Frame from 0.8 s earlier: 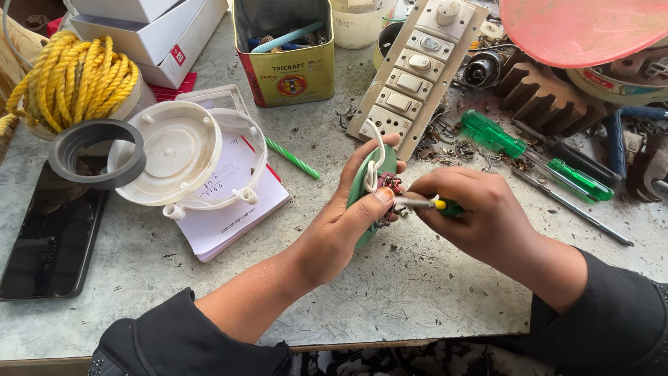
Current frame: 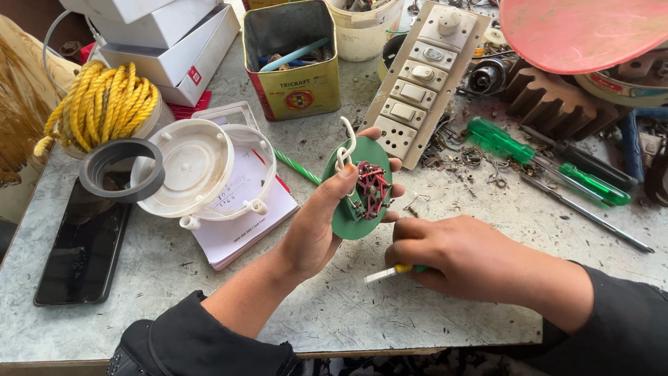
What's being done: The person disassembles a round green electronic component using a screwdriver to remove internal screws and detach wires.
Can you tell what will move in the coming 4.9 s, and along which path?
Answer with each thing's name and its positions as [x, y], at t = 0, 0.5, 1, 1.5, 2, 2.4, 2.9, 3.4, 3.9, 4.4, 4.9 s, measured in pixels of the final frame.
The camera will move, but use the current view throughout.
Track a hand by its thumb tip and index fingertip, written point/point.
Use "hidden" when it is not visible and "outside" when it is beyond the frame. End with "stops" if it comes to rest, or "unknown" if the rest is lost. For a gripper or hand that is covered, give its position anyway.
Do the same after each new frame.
round green component with red wiring: [359, 189] [362, 192] [391, 196] [375, 193] [391, 215] [376, 200] [363, 196] [360, 192] [372, 193] [352, 177] [335, 157]
green screwdriver with yellow collar: [405, 268] [467, 216] [436, 249] [437, 296] [457, 267] [444, 304] [453, 250] [446, 228] [470, 177] [506, 203] [506, 203]
knotted white wire: [344, 155] [363, 165] [377, 201] [391, 237] [407, 236] [403, 255] [380, 267] [389, 253] [405, 244] [389, 219] hidden
left hand: [347, 167]/[374, 132] [336, 164]/[381, 137] [395, 216]/[403, 154] [367, 190]/[387, 141] [381, 202]/[407, 162] [416, 232]/[375, 149] [302, 174]/[386, 130] [314, 173]/[378, 131] [353, 178]/[383, 134] [333, 155]/[362, 114] [336, 156]/[346, 108]
right hand: [418, 282]/[390, 263] [435, 227]/[429, 204] [417, 244]/[405, 213] [411, 268]/[404, 245] [423, 241]/[430, 225] [407, 280]/[414, 268] [426, 260]/[425, 218] [437, 250]/[430, 223] [452, 199]/[461, 179] [545, 143]/[552, 128] [598, 188]/[608, 181]

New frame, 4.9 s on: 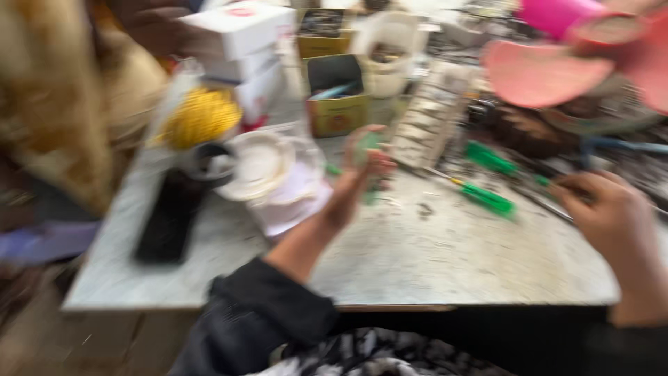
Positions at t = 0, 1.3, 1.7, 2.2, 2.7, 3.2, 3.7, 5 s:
round green component with red wiring: [368, 162] [315, 136] [301, 170] [356, 154] [422, 169] [419, 169] [429, 173] [389, 154]
green striped pen: [333, 169] outside outside hidden hidden hidden hidden hidden
knotted white wire: hidden [360, 168] [332, 210] [384, 193] [455, 206] hidden hidden [505, 158]
left hand: [373, 157]/[375, 130] [291, 145]/[296, 94] [301, 150]/[303, 114] [358, 163]/[341, 109] [427, 178]/[413, 135] [437, 186]/[411, 139] [441, 198]/[422, 147] [370, 126]/[395, 121]
right hand: [554, 189]/[561, 185] outside outside outside [455, 222]/[461, 195] [442, 210]/[437, 201] [449, 229]/[441, 223] [494, 163]/[488, 152]

